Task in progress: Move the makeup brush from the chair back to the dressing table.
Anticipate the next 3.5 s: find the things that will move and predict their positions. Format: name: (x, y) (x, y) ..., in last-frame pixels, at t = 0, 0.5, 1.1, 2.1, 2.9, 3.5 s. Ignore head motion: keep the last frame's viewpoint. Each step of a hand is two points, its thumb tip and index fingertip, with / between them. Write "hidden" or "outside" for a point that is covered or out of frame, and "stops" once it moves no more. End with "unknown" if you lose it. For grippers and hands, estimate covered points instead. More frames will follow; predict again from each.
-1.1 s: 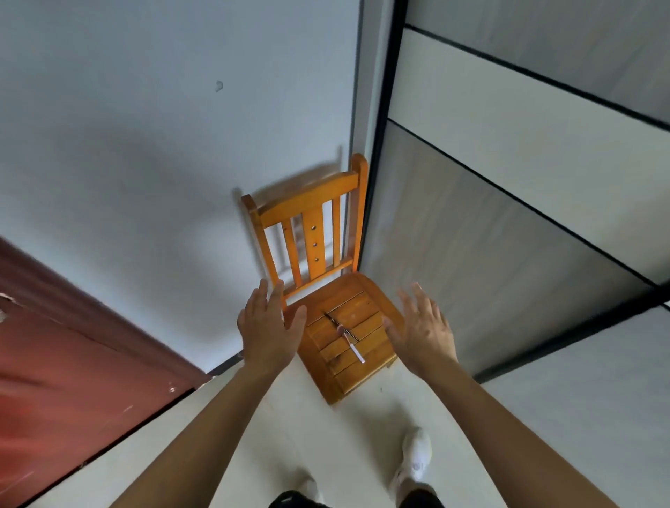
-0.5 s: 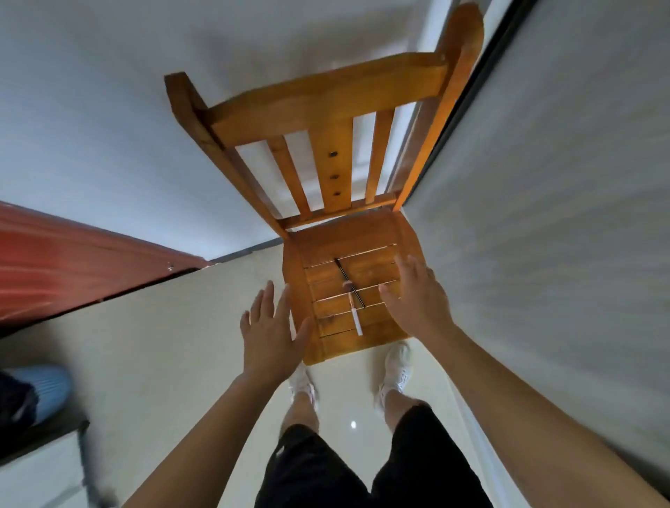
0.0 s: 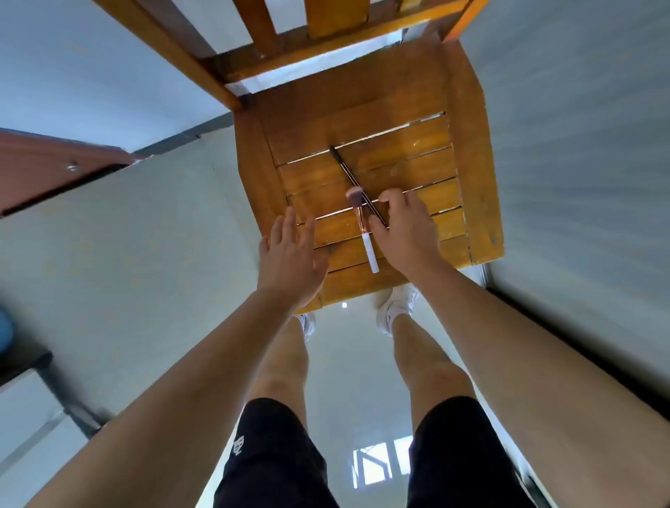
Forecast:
white-handled rose-gold makeup brush: (364, 230) (372, 225) (300, 196) hidden outside outside
thin black makeup brush: (360, 190) (423, 197) (463, 132) hidden outside outside
left hand: (331, 249)/(311, 211) (385, 223)/(358, 215) (323, 194)/(304, 199) unknown
right hand: (371, 214)/(381, 197) (432, 223)/(439, 214) (460, 204)/(467, 186) unknown

